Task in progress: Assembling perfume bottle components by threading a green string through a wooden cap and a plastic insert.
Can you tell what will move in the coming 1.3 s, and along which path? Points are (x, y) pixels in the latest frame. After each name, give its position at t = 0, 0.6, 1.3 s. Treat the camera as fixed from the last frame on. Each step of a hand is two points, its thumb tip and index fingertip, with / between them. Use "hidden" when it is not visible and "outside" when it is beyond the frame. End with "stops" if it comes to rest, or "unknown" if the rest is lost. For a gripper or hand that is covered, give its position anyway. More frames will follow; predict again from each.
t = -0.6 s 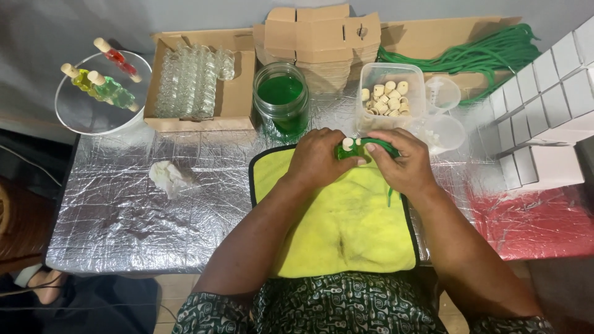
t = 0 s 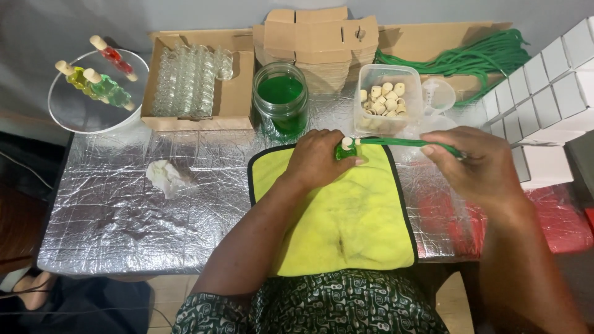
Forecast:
small green perfume bottle with wooden cap: (347, 148) (348, 150) (336, 128)
green string: (408, 143) (396, 166) (384, 149)
left hand: (362, 161)/(338, 152) (360, 165)/(342, 151) (344, 136)/(332, 119)
right hand: (425, 151)/(425, 136) (481, 134)/(482, 130) (336, 75)/(334, 50)

